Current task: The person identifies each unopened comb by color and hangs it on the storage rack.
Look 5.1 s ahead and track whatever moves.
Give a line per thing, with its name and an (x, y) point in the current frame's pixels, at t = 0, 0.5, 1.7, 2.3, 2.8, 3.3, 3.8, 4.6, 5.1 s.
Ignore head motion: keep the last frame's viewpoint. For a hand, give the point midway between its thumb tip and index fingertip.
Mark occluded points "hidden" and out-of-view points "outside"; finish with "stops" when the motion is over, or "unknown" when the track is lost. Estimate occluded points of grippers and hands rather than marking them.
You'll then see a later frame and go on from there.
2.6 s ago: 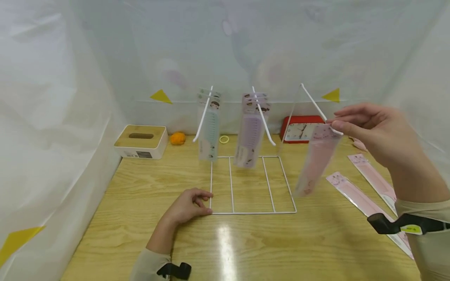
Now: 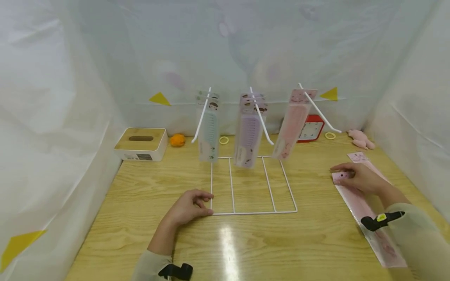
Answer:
pink comb in packaging: (364, 212) (355, 206) (327, 166) (323, 162) (298, 128) (294, 127) stops
pink comb in packaging: (374, 171) (374, 171) (374, 171) (374, 171) (374, 171) (374, 171) (374, 171) (379, 181) (377, 179)
right hand: (335, 175) (341, 160) (350, 129) (340, 122) (317, 96) (332, 101) (349, 139) (363, 161) (363, 162)

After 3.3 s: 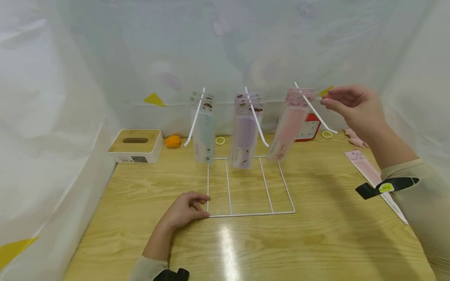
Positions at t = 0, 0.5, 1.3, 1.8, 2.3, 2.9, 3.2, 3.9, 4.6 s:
pink comb in packaging: (374, 178) (374, 178) (376, 182) (373, 180) (368, 184) (368, 185) (363, 185) hidden hidden
right hand: (328, 100) (346, 138) (360, 160) (361, 162) (349, 164) (347, 157) (351, 151) (351, 138) (321, 118)

